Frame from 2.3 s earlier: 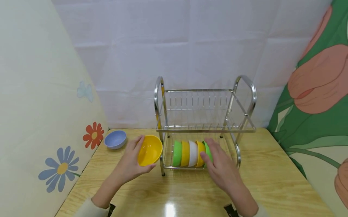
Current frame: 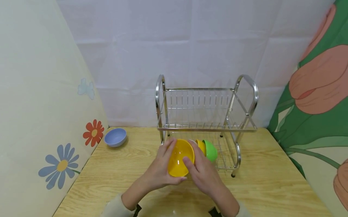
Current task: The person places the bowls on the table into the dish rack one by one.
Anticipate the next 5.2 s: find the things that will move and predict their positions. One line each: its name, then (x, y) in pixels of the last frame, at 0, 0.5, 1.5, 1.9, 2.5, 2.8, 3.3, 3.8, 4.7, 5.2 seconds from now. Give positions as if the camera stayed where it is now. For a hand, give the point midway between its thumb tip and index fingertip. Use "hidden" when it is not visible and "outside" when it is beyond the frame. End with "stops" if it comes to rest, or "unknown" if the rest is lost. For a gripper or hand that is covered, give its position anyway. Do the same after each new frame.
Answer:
yellow plastic bowl: (181, 158) (183, 161) (187, 167) (191, 169) (202, 164) (207, 162) (216, 159) (221, 158) (225, 154) (222, 154)
left hand: (183, 160) (186, 162) (186, 168) (183, 167) (171, 161) (165, 158) (156, 156) (148, 152) (131, 142) (123, 140)
right hand: (186, 149) (185, 152) (190, 156) (194, 156) (205, 151) (210, 148) (219, 145) (224, 144) (226, 142) (224, 144)

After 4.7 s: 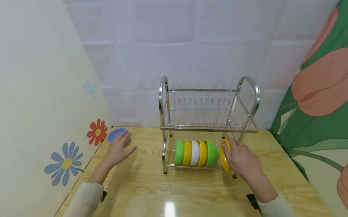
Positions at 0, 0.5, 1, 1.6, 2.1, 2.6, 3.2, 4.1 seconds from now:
yellow plastic bowl: (226, 155) (224, 154) (221, 154) (219, 154) (217, 153) stops
left hand: (134, 141) (126, 140) (121, 139) (120, 137) stops
right hand: (228, 143) (225, 144) (221, 144) (219, 144) (217, 142) stops

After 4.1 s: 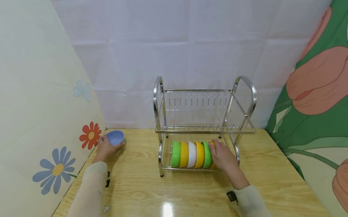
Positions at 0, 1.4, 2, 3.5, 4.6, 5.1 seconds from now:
blue plastic bowl: (115, 139) (116, 137) (122, 136) (139, 148) (159, 155) (165, 158)
left hand: (113, 141) (113, 139) (120, 138) (137, 149) (158, 157) (165, 160)
right hand: (213, 142) (213, 142) (213, 141) (208, 142) (202, 146) (198, 148)

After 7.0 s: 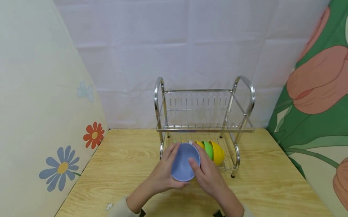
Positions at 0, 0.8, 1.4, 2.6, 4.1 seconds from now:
blue plastic bowl: (185, 162) (190, 162) (197, 161) (224, 150) hidden
left hand: (185, 165) (194, 164) (196, 164) (165, 154) (158, 152)
right hand: (192, 151) (196, 149) (203, 147) (228, 139) (218, 143)

